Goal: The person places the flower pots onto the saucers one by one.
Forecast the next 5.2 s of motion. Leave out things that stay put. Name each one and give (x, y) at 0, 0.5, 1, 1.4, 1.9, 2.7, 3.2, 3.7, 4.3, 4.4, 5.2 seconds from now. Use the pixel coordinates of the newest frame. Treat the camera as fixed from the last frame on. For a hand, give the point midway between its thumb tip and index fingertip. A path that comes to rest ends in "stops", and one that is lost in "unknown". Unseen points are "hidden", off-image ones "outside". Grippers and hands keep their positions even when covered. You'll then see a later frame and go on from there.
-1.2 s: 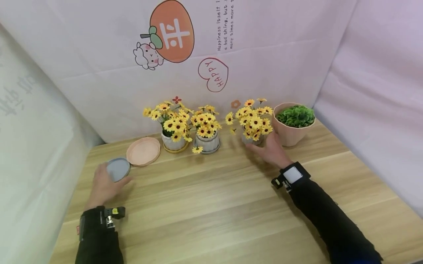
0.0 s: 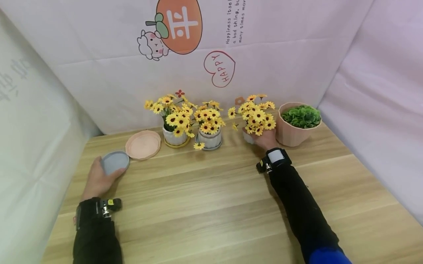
gray round saucer: (116, 163) (118, 167) (126, 172) (137, 174) (149, 174) (166, 173) (178, 173) (191, 175) stops

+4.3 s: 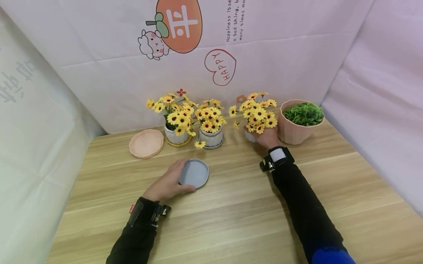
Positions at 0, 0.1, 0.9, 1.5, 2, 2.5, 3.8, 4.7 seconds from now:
white pot of yellow flowers: (256, 120) (256, 120) (255, 124) (255, 126) (255, 128) (254, 131) (252, 136) (251, 137)
right hand: (259, 119) (259, 120) (257, 123) (256, 126) (256, 129) (255, 132) (252, 140) (251, 141)

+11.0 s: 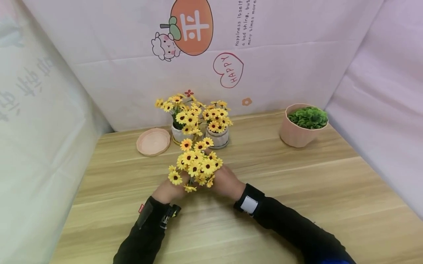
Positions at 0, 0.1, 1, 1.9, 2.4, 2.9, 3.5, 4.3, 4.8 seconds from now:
white pot of yellow flowers: (197, 166) (198, 166) (204, 159) (210, 147) (211, 143) (210, 137) (207, 133) stops
yellow flower pot with gray saucer: (217, 125) (217, 125) (217, 125) (219, 121) (221, 117) (222, 114) stops
left hand: (194, 182) (192, 184) (198, 174) (206, 162) (207, 155) (207, 151) (207, 148) (207, 145) (205, 142)
right hand: (203, 170) (205, 169) (216, 162) (220, 156) (222, 152) (225, 149) (224, 151) (223, 148) (218, 147)

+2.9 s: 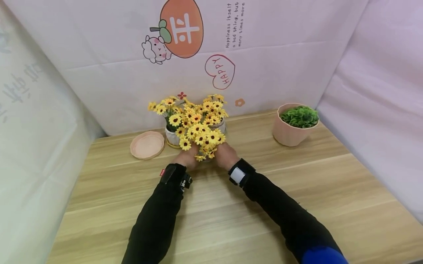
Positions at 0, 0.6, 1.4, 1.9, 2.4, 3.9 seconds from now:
left hand: (201, 152) (201, 149) (202, 146) (199, 143) (194, 148) (150, 146)
right hand: (219, 150) (219, 152) (217, 149) (212, 148) (207, 144) (280, 125)

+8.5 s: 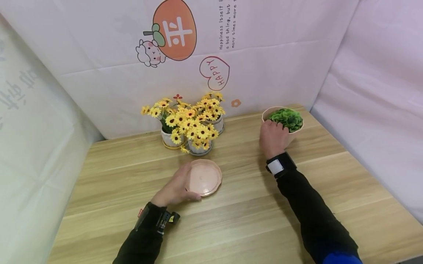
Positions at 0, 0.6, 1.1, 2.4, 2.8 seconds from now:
pink pot with green plant: (282, 126) (274, 130) (267, 135) (250, 143) (245, 147)
right hand: (271, 126) (264, 134) (256, 139) (240, 151) (236, 157)

